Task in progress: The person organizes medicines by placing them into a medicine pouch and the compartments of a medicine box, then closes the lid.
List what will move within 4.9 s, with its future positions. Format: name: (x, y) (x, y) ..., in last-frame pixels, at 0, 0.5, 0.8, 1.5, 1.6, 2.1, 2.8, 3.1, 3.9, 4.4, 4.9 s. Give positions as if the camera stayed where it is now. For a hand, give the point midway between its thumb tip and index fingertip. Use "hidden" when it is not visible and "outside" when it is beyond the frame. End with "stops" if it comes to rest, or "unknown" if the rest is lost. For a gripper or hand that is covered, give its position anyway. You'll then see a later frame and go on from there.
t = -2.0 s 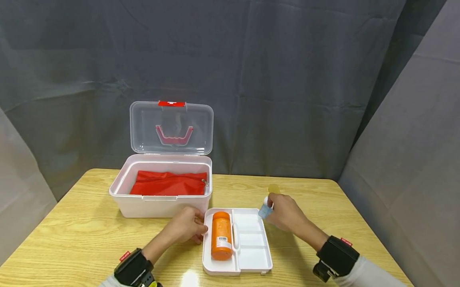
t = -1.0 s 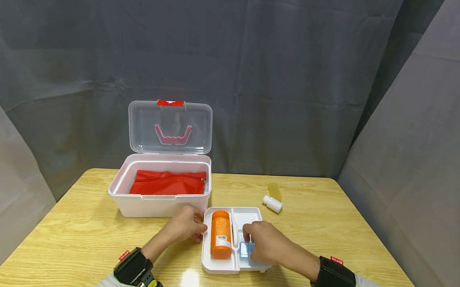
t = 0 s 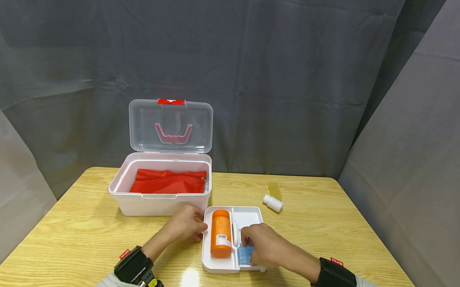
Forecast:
small white medicine bottle: (273, 203) (273, 203) (273, 203) (273, 203) (273, 203) (270, 201) (269, 205) (269, 205) (266, 205) (254, 215) (249, 232)
right hand: (257, 252) (259, 249) (259, 249) (258, 229) (260, 221) (276, 200) (276, 205) (277, 206) (274, 204) (263, 215) (258, 230)

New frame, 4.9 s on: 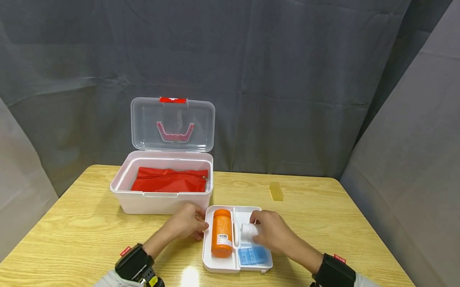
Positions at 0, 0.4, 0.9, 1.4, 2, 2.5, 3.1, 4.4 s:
yellow pill organizer: (276, 191) (276, 191) (276, 191) (276, 191) (275, 192) (274, 193) (273, 191) (265, 192)
right hand: (259, 230) (258, 233) (257, 234) (256, 226) (271, 192) (284, 182) (282, 191) (274, 189)

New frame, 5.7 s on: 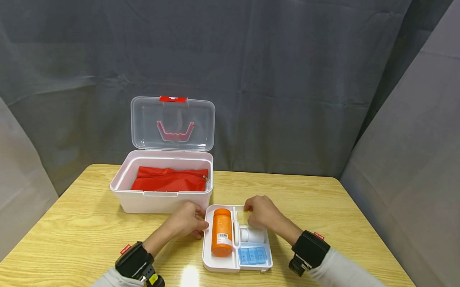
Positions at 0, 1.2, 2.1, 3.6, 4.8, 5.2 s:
left hand: (216, 223) (216, 223) (229, 214) (245, 228) stops
right hand: (257, 214) (269, 216) stops

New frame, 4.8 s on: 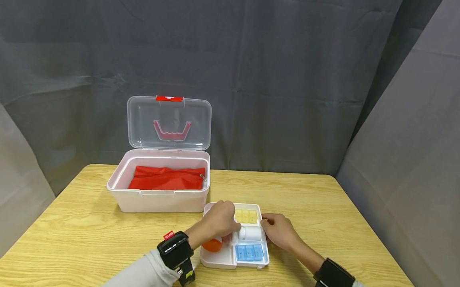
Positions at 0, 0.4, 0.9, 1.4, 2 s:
blue pill organizer: (249, 253) (249, 253) (252, 252) (263, 232) hidden
small white medicine bottle: (250, 233) (250, 233) (254, 233) (265, 213) hidden
yellow pill organizer: (247, 216) (247, 216) (252, 215) (261, 197) hidden
white compartment tray: (235, 236) (235, 236) (238, 233) (248, 215) hidden
left hand: (241, 226) (241, 226) (244, 224) (255, 206) unknown
right hand: (267, 216) (267, 216) (271, 217) (281, 198) unknown

